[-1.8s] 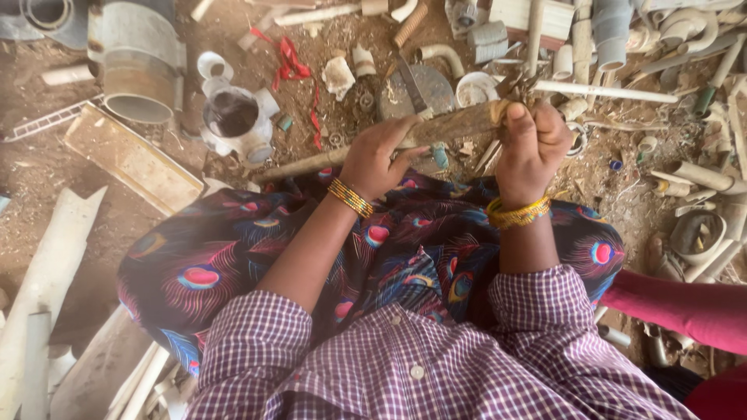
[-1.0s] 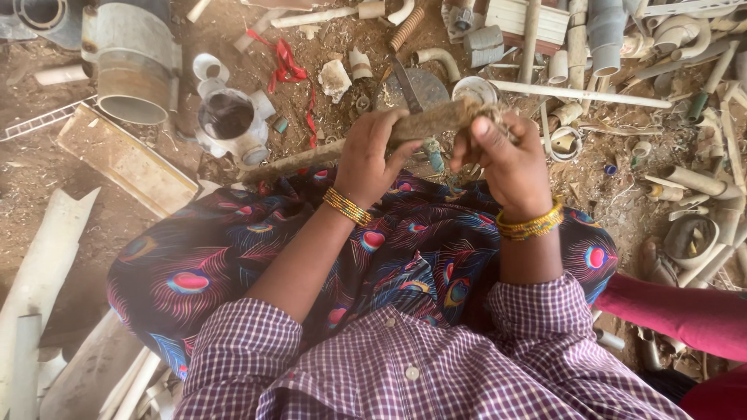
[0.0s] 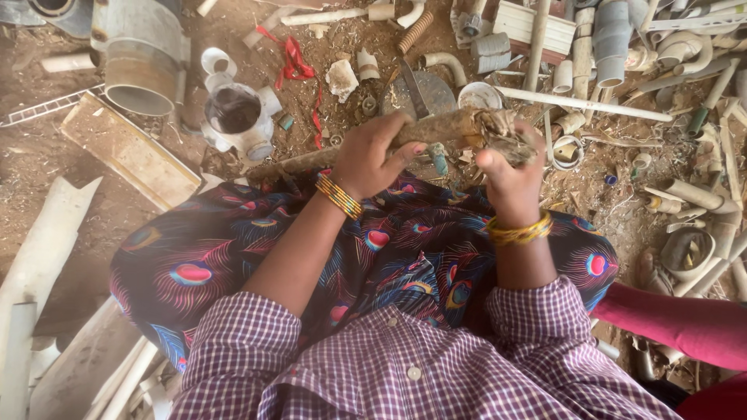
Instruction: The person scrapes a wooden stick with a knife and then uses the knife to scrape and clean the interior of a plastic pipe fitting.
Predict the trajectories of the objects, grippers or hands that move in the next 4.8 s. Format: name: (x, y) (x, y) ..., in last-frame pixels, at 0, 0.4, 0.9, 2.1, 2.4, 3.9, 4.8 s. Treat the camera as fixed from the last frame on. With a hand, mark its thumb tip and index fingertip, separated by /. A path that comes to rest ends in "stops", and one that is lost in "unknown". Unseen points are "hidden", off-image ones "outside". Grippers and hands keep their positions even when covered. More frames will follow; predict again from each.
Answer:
long dirty stick-like pipe with frayed brown wrapping: (423, 131) (422, 144) (419, 162) (421, 131) (406, 122) (411, 128) (390, 141)
left hand: (423, 147)/(412, 131) (443, 160)/(414, 139) (440, 188)/(418, 152) (420, 150)/(418, 115) (406, 137)/(409, 104) (436, 146)/(418, 116) (411, 162)/(408, 119)
right hand: (481, 158)/(473, 128) (463, 153)/(472, 148) (469, 183)/(481, 178) (494, 144)/(512, 132) (487, 131)/(483, 97) (437, 149)/(448, 94) (449, 125)/(432, 116)

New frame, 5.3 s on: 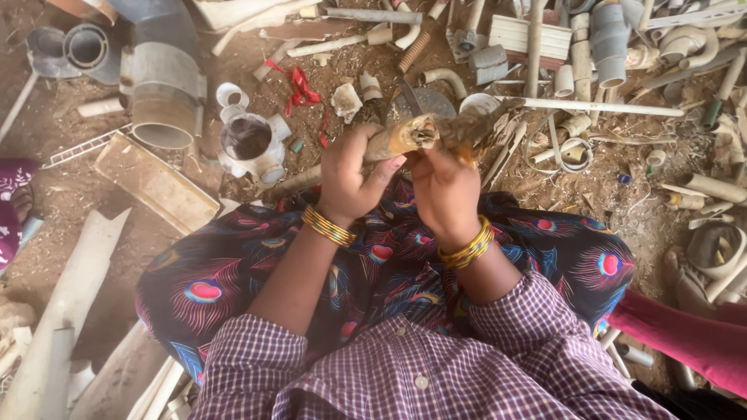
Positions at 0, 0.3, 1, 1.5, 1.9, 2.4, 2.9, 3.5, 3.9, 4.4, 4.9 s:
long dirty stick-like pipe with frayed brown wrapping: (379, 146) (378, 149) (370, 143) (368, 185) (371, 187) (378, 183) (375, 183) (371, 161) (363, 157) (360, 169) (407, 178)
left hand: (399, 157)/(382, 131) (398, 168)/(394, 141) (395, 151)/(395, 134) (445, 187)/(444, 161) (452, 177)/(444, 168) (453, 161)/(448, 163) (459, 163)/(450, 162) (441, 136)/(439, 133) (432, 134)/(424, 129) (432, 149)/(424, 148) (411, 207)/(403, 199)
right hand: (429, 141)/(427, 120) (428, 132)/(417, 119) (468, 157)/(436, 169) (454, 150)/(467, 153) (448, 129)/(469, 157) (472, 141)/(484, 167) (472, 145)/(485, 175) (555, 147)/(530, 145) (592, 132)/(575, 131) (455, 160)/(460, 176) (468, 164)/(462, 162)

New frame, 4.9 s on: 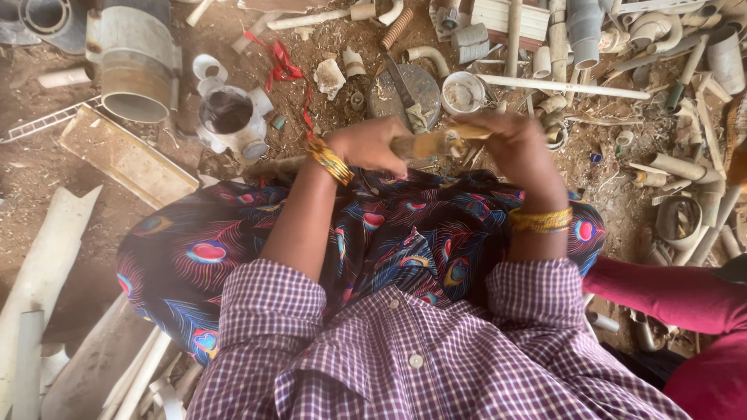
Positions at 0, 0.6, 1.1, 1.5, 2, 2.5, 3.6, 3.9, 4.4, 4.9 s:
long dirty stick-like pipe with frayed brown wrapping: (404, 147) (327, 176) (423, 132) (410, 120) (400, 101) (401, 99) (414, 119) (418, 119) (348, 165) (348, 160)
left hand: (406, 177)/(398, 169) (445, 160)/(416, 158) (417, 153)/(408, 152) (414, 134)/(406, 130) (416, 107)/(397, 96) (407, 107)/(396, 94) (419, 131)/(412, 102) (422, 133)/(415, 107) (433, 150)/(425, 137) (436, 144)/(426, 130)
right hand: (464, 130)/(458, 128) (433, 129)/(432, 143) (446, 170)/(445, 169) (456, 165)/(427, 143) (445, 175)/(421, 144) (447, 124)/(467, 82) (440, 134)/(437, 127) (436, 127)/(440, 135) (455, 86)/(445, 88) (444, 108)/(438, 98)

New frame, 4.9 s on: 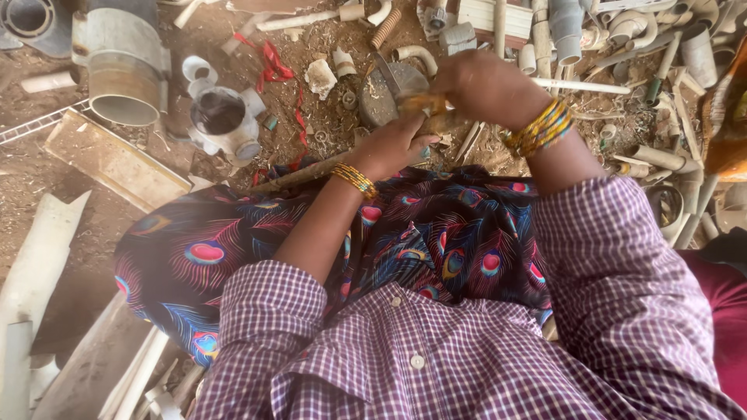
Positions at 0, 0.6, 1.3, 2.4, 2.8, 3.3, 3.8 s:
long dirty stick-like pipe with frayed brown wrapping: (344, 160) (353, 152) (352, 147) (361, 158) (429, 139) (404, 141) (382, 89)
left hand: (431, 141)/(421, 128) (439, 133)/(422, 119) (439, 122)/(422, 111) (449, 91)/(438, 81) (424, 130)/(424, 86) (414, 158)/(418, 126) (405, 106)/(389, 80)
right hand: (439, 104)/(433, 95) (453, 125)/(451, 122) (449, 129)/(472, 115) (459, 97)/(468, 106) (450, 145)/(464, 143) (436, 142)/(443, 144) (434, 101)/(441, 94)

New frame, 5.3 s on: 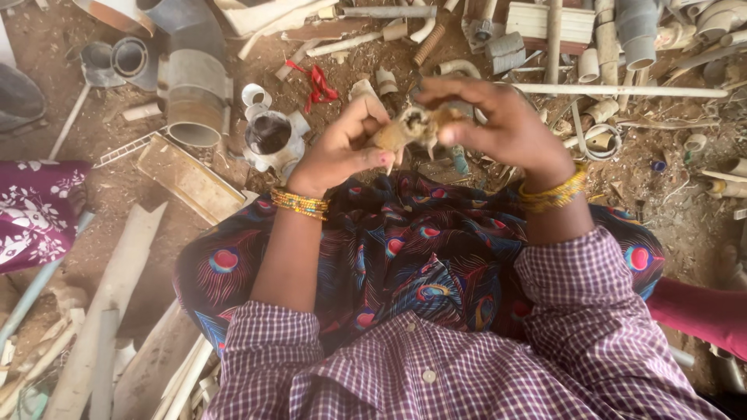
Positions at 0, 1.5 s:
long dirty stick-like pipe with frayed brown wrapping: (388, 136) (415, 193)
left hand: (389, 152)/(387, 126) (401, 205)/(426, 200)
right hand: (434, 138)/(426, 98) (461, 209)/(462, 208)

